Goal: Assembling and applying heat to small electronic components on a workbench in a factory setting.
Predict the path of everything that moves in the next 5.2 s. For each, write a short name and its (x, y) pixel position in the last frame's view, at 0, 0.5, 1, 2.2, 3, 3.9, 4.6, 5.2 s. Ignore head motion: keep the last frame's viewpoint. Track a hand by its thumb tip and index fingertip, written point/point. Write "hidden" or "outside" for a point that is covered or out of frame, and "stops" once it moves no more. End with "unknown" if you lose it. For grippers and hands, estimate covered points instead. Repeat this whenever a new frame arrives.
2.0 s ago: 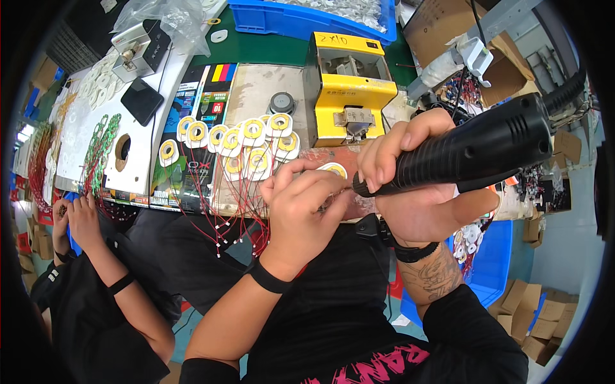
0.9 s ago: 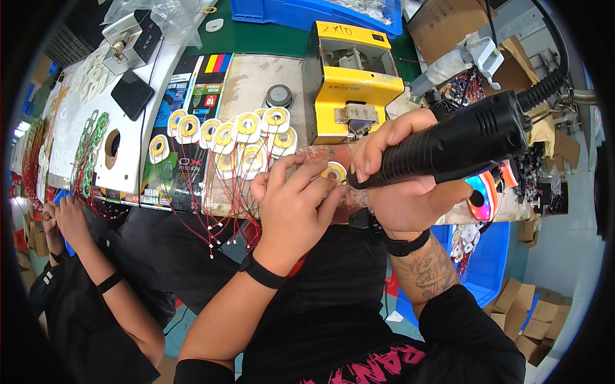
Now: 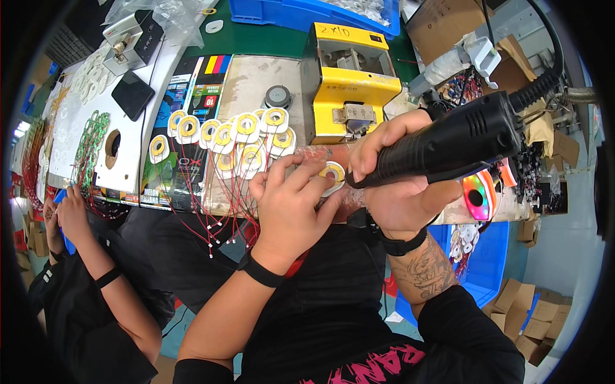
black electric screwdriver: (437, 144) (423, 121) (423, 124) (424, 127) (413, 125) (436, 110) (401, 119) (390, 123)
left hand: (334, 195)/(330, 183) (332, 193)/(330, 180) (333, 194)/(331, 181) (330, 190)/(329, 179) (331, 190)/(328, 179) (334, 190)/(327, 153) (336, 192)/(324, 154) (334, 192)/(322, 158)
right hand: (472, 202)/(384, 135) (447, 165)/(380, 119) (461, 163)/(384, 118) (455, 177)/(381, 123) (440, 175)/(372, 124) (477, 150)/(392, 104) (426, 169)/(355, 120) (421, 179)/(352, 122)

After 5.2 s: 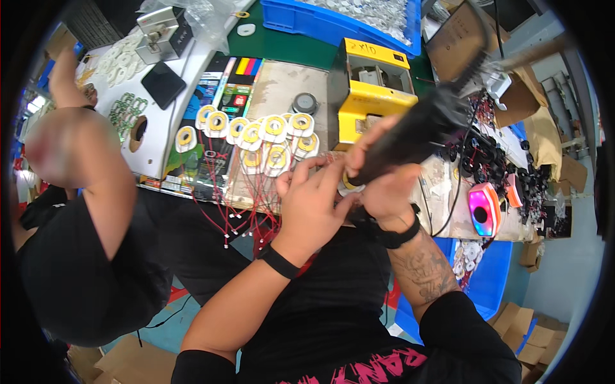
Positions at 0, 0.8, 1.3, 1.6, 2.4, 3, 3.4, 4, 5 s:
black electric screwdriver: (408, 136) (475, 194) (470, 198) (466, 200) (460, 201) (459, 201) (460, 204) (459, 206) (485, 204)
white and yellow wired component: (185, 138) (185, 138) (185, 138) (185, 138) (185, 138) (185, 138) (186, 132) (216, 136) (218, 145)
white and yellow wired component: (216, 124) (216, 124) (217, 123) (216, 121) (201, 109) (171, 117) hidden hidden hidden
left hand: (351, 197)/(344, 164) (254, 143)/(246, 132) (216, 142)/(211, 127) (222, 144)/(219, 129) (209, 116)/(198, 112) (183, 123)/(170, 122) (196, 138)/(182, 134) (223, 150)/(214, 139) (234, 158)/(224, 146)
right hand: (432, 184)/(375, 133) (490, 220)/(452, 183) (485, 225)/(449, 188) (480, 228)/(444, 189) (472, 229)/(436, 192) (468, 230)/(431, 195) (468, 233)/(434, 195) (463, 233)/(432, 197) (500, 231)/(463, 186)

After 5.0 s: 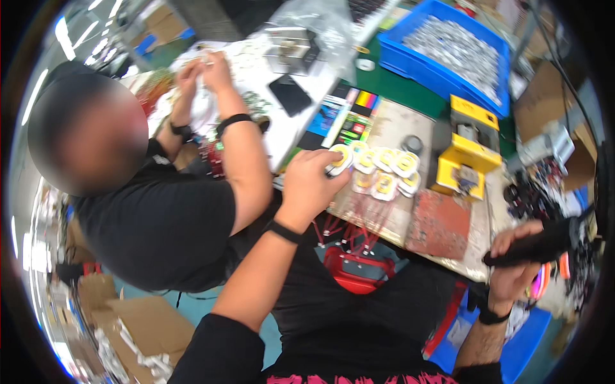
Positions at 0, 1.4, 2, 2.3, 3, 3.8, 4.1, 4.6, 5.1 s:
black electric screwdriver: (533, 245) (524, 163) (516, 168) (512, 170) (523, 169) (514, 175) (502, 172) (490, 168) (506, 174)
white and yellow wired component: (338, 158) (433, 207) stops
left hand: (345, 173)/(338, 161) (434, 224)/(434, 212) (433, 223)/(436, 211) (434, 223)/(436, 211) (438, 221)/(437, 210) (433, 222)/(432, 193) (437, 223)/(434, 196) (437, 224)/(430, 197) (437, 219)/(432, 193)
right hand: (540, 267)/(520, 229) (538, 195)/(498, 151) (540, 198)/(488, 159) (531, 202)/(484, 162) (546, 201)/(497, 156) (542, 208)/(487, 166) (522, 211)/(467, 166) (507, 206)/(459, 167) (538, 212)/(485, 162)

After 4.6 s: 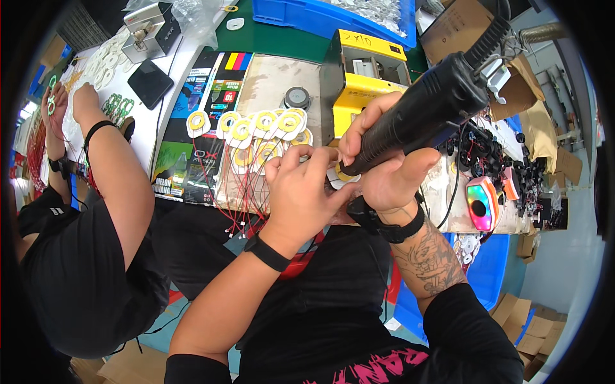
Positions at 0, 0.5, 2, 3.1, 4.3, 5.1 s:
black electric screwdriver: (415, 113) (441, 118) (439, 114) (437, 109) (423, 116) (445, 127)
left hand: (352, 188)/(335, 159) (350, 183)/(337, 155) (345, 189)/(345, 174) (344, 189)/(345, 174) (346, 191)/(338, 156) (342, 186)/(332, 161)
right hand: (454, 168)/(367, 117) (498, 168)/(404, 106) (477, 150)/(395, 102) (468, 144)/(390, 108) (452, 167)/(371, 119) (494, 180)/(402, 118)

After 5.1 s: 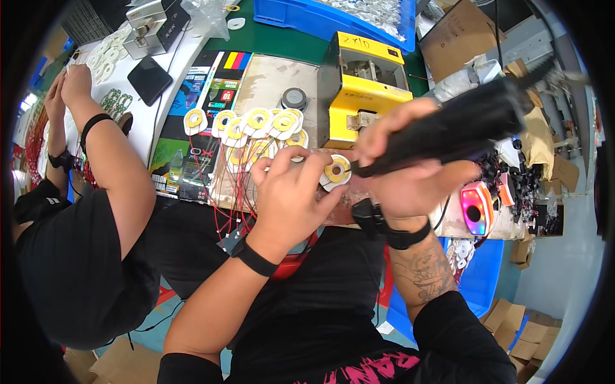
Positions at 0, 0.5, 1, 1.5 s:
black electric screwdriver: (440, 129) (444, 92) (443, 113) (420, 113)
left hand: (336, 187)/(326, 162) (280, 138)/(266, 128) (334, 193)/(336, 174) (334, 191)/(335, 174)
right hand: (489, 182)/(397, 120) (473, 128)/(405, 84) (481, 150)/(400, 106) (444, 150)/(377, 110)

